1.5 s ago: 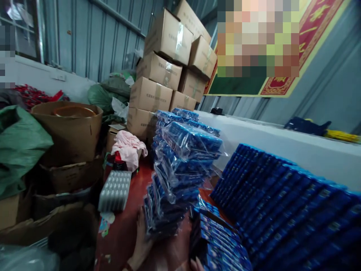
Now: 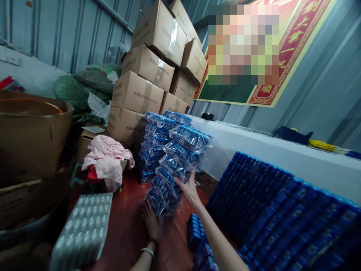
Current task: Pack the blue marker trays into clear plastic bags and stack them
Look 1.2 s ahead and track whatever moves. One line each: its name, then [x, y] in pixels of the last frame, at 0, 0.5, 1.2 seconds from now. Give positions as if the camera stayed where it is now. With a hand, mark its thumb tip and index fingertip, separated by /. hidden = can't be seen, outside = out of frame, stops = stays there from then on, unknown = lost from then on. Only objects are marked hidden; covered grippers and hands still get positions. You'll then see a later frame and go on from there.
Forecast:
stack of bagged blue marker trays: [176, 170] [163, 155] [160, 150]
left hand: [160, 211]/[147, 200] [156, 188]/[143, 180] [154, 189]/[139, 181]
right hand: [176, 175]/[195, 165] [163, 156]/[179, 152] [192, 194]/[188, 181]

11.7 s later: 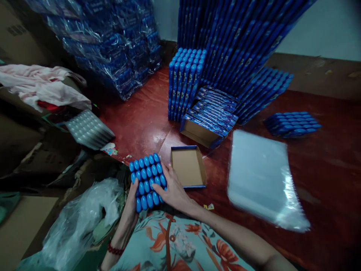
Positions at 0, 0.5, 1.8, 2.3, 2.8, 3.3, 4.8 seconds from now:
tray of blue markers: [148, 181] [189, 167] [190, 179] stops
shallow blue cardboard box: [188, 166] [188, 166] [189, 182] stops
clear plastic bag: [263, 178] [263, 178] [263, 178] [263, 178] [263, 178] [263, 173] [217, 155]
right hand: [153, 184]/[161, 158] [197, 168]/[201, 154] [241, 175]/[238, 171] [246, 186]/[248, 191] [324, 259]/[325, 261] [270, 184]/[268, 191] [239, 159]/[243, 161]

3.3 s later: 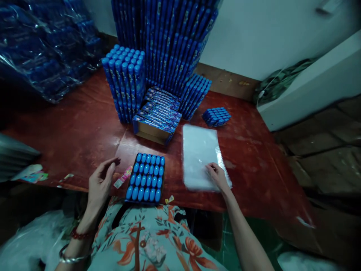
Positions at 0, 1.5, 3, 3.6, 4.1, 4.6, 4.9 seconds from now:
clear plastic bag: [203, 158] [164, 152] [155, 144] [152, 141] [152, 142] [150, 160] [148, 179]
left hand: [114, 164]/[117, 160] [148, 148]/[155, 138] [131, 159]/[133, 163] [132, 159]/[131, 159] [128, 164]/[132, 165] [126, 188]/[134, 186] [126, 231]/[127, 227]
right hand: [208, 165]/[208, 170] [182, 151]/[185, 152] [160, 162]/[160, 163] [164, 159]/[163, 149] [150, 158]/[151, 149] [168, 185]/[158, 180] [169, 217]/[163, 219]

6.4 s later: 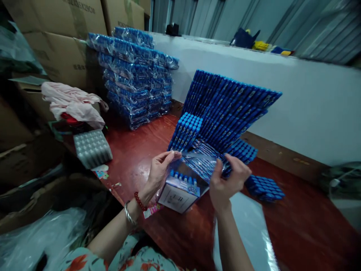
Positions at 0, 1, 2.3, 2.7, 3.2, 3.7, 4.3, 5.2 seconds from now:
tray of blue markers: [182, 181] [177, 181] [185, 190] [185, 190] [171, 198] [137, 193] [129, 151] [134, 140]
shallow blue cardboard box: [178, 194] [174, 193] [187, 203] [184, 203] [169, 214] [132, 202] [128, 157] [133, 147]
clear plastic bag: [184, 179] [179, 181] [187, 199] [185, 200] [171, 209] [134, 199] [130, 154] [135, 143]
shallow blue cardboard box: [192, 176] [192, 176] [192, 176] [192, 176] [192, 176] [192, 176] [192, 176] [172, 203]
left hand: [176, 153]/[179, 153] [163, 149]/[166, 154] [165, 221]/[172, 226] [168, 215]/[170, 215] [154, 183]/[160, 187] [138, 172]/[139, 177] [144, 159]/[144, 153] [183, 138]/[171, 123]
right hand: [214, 160]/[220, 154] [274, 207]/[265, 204] [205, 189]/[201, 193] [199, 187]/[198, 185] [191, 196]/[188, 196] [138, 210]/[142, 211] [160, 165]/[157, 159] [179, 179]/[178, 179]

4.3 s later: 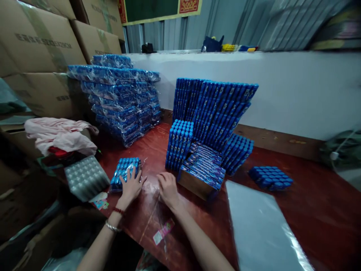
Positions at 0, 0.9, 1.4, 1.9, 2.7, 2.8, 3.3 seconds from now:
tray of blue markers: [126, 172] [129, 159] stops
shallow blue cardboard box: [126, 179] [130, 166] stops
clear plastic bag: [127, 175] [131, 161] stops
shallow blue cardboard box: [195, 185] [181, 221] [183, 227] stops
tray of blue markers: [182, 128] [182, 128] [180, 128] [180, 217] [178, 224] [177, 227] [178, 228]
left hand: [143, 177]/[142, 170] [178, 147]/[163, 134] [171, 122]/[178, 122] [178, 247]/[166, 221] [175, 209]/[174, 194] [176, 210]/[177, 195] [194, 211]/[192, 198]
right hand: [161, 180]/[156, 174] [183, 190]/[182, 191] unknown

